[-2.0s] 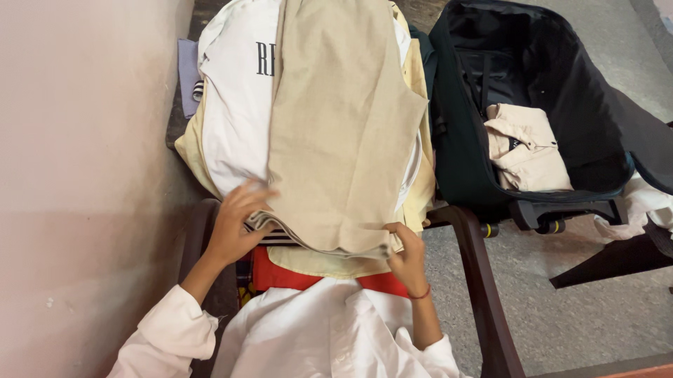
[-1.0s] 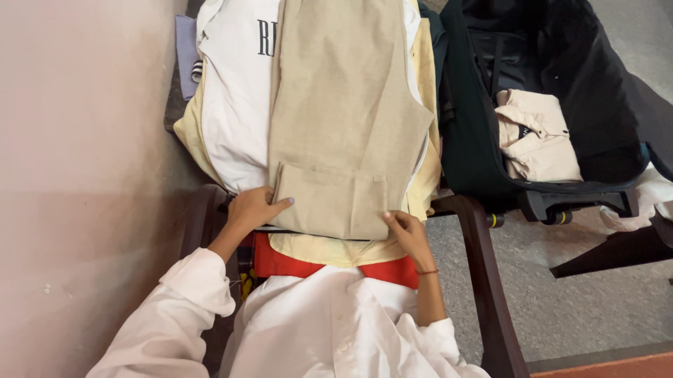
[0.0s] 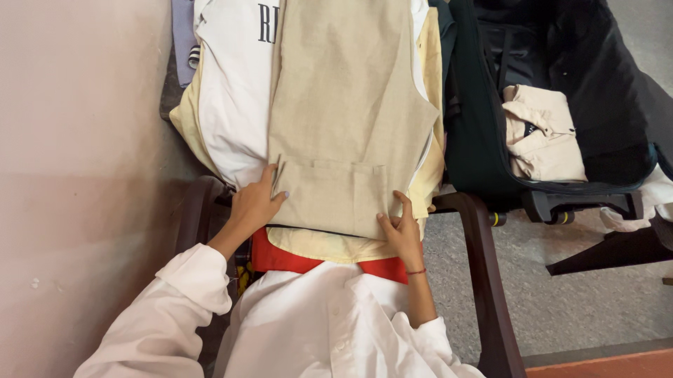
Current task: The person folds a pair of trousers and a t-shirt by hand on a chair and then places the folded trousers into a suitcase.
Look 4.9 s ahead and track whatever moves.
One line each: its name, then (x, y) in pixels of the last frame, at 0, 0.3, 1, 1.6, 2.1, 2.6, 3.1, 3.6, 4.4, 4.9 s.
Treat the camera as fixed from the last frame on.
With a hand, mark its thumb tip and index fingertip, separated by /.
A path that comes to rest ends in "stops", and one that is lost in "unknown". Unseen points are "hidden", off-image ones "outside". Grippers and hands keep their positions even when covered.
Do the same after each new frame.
beige trousers: (342, 109) (340, 112) (341, 119) (341, 120) (342, 119) (346, 112) (339, 130) (340, 120) (344, 118) (339, 128)
left hand: (285, 195)/(271, 164) (284, 204)/(270, 163) (290, 196)/(281, 158) (291, 226)/(296, 217) (295, 201)/(289, 195) (294, 190)/(286, 191) (289, 196)/(287, 209) (287, 208)/(282, 193) (288, 200)/(277, 178) (289, 206)/(269, 192)
right hand: (380, 216)/(397, 193) (380, 217)/(395, 195) (377, 210)/(381, 210) (384, 209)/(379, 202) (392, 252)/(376, 208) (403, 233)/(391, 210) (395, 233)/(393, 235) (388, 213)/(387, 205) (389, 195)/(401, 190) (387, 211)/(408, 191)

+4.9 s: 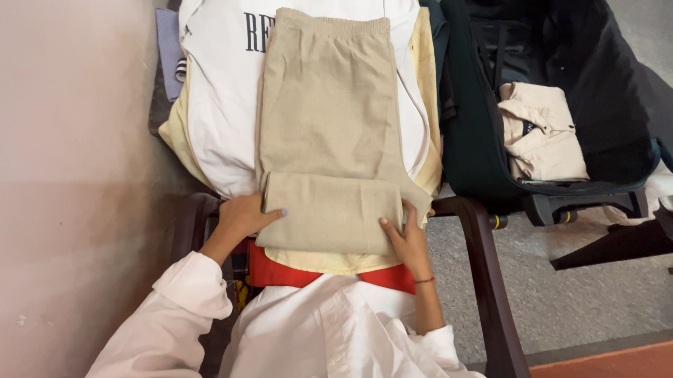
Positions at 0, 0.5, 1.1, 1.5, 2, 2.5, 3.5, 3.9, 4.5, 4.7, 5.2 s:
beige trousers: (331, 134) (332, 139) (331, 144) (327, 145) (323, 158) (329, 171) (326, 169) (326, 167) (328, 162) (328, 142) (333, 143)
left hand: (285, 215)/(264, 201) (298, 203)/(289, 189) (295, 221)/(294, 198) (291, 219)/(291, 196) (292, 221)/(292, 198) stops
right hand: (383, 216)/(404, 196) (364, 212)/(374, 186) (372, 98)/(384, 80) (369, 48)/(390, 44) (377, 116)/(355, 101) (392, 131)/(370, 126) (326, 145)/(328, 109) (330, 132)/(327, 102) (344, 91)/(337, 69) (363, 13)/outside (372, 88)/(386, 61)

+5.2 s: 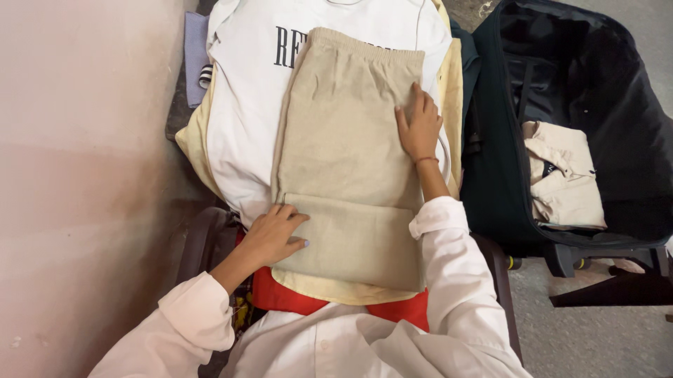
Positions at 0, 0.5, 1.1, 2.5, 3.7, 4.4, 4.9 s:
beige trousers: (352, 163) (349, 163) (349, 159) (356, 167) (348, 187) (349, 186) (344, 188)
left hand: (305, 245)/(306, 217) (303, 243)/(304, 218) (299, 223)/(290, 221) (280, 232)/(291, 213) (287, 238)/(270, 227) (289, 226)/(264, 233) (288, 208)/(261, 237)
right hand: (398, 110)/(417, 85) (394, 134)/(407, 108) (422, 256)/(434, 243) (383, 282)/(372, 257) (416, 231)/(434, 222) (421, 225)/(431, 220) (405, 148)/(426, 131)

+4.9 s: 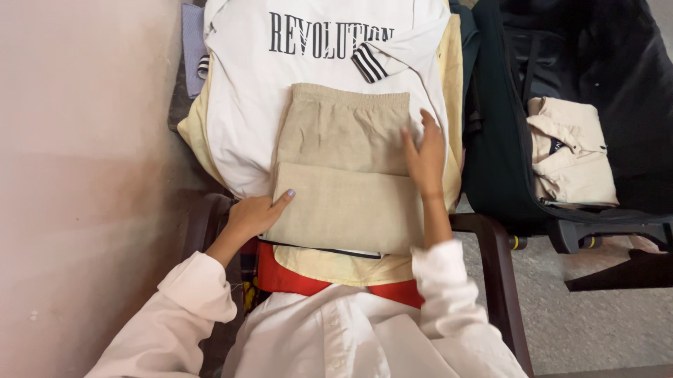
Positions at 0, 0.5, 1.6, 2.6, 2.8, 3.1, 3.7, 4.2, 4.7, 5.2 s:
beige trousers: (345, 173) (344, 192) (349, 216) (366, 232) (365, 229) (385, 204) outside (613, 67) (520, 75) (521, 76)
left hand: (291, 195)/(267, 224) (289, 192)/(271, 217) (301, 194)/(260, 156) (302, 229)/(281, 199) (305, 218)/(290, 192) (320, 170)/(325, 163) (374, 116)/(370, 116) (371, 117)/(367, 116) (366, 115)/(364, 115) (365, 116)/(363, 115)
right hand: (403, 129)/(423, 111) (386, 163)/(384, 148) (374, 214)/(384, 193) (328, 269)/(343, 225) (323, 264)/(331, 219) (366, 238)/(371, 182) outside (656, 65)/(640, 57) (518, 94)/(509, 101) (513, 97)/(513, 102)

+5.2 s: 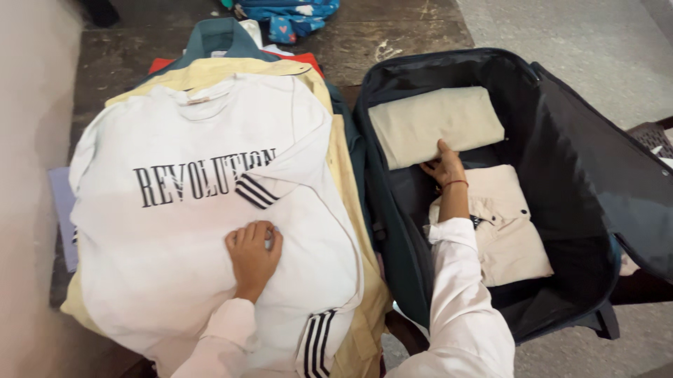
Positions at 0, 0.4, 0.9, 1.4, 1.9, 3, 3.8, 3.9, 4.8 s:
beige trousers: (436, 126) (442, 123) (445, 149) stops
white REVOLUTION t-shirt: (216, 226) (216, 226) (216, 226) (216, 226) (233, 236) (226, 246) (228, 263) (230, 259) (237, 253)
left hand: (273, 230)/(271, 230) (275, 228)/(272, 230) (288, 251)/(273, 233) (282, 361)/(270, 321) outside/(273, 346) (259, 368)/(268, 355) outside outside outside
right hand: (439, 140)/(442, 141) (426, 146)/(447, 145) (412, 173)/(413, 176) (389, 222)/(417, 182) (333, 295)/(343, 265) (343, 337)/(356, 343) (319, 320)/(319, 305) (298, 292)/(300, 279) (345, 179)/(342, 188)

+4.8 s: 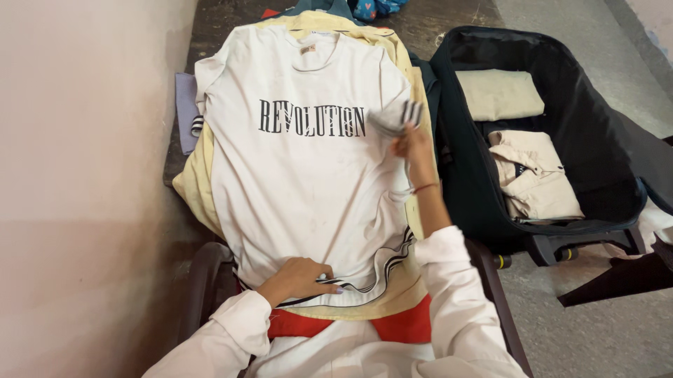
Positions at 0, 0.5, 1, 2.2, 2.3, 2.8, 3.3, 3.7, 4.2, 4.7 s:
white REVOLUTION t-shirt: (310, 173) (313, 172) (309, 174) (293, 183) (293, 183) (290, 185) (290, 180) (282, 186) (273, 194) (274, 217)
left hand: (340, 296)/(328, 283) (339, 293)/(328, 281) (341, 280)/(328, 278) (310, 226)/(311, 230) (296, 220)/(302, 221) (276, 209)/(246, 192) (312, 231)/(308, 214) (315, 219)/(301, 201) (274, 205)/(271, 190) (323, 264)/(331, 262)
right hand: (409, 122)/(404, 133) (426, 146)/(437, 133) (384, 182)/(401, 170) (323, 242)/(324, 226) (332, 242)/(326, 235) (377, 227)/(395, 208) (376, 225)/(390, 212) (324, 290)/(321, 276) (313, 297)/(310, 287) (356, 227)/(348, 223)

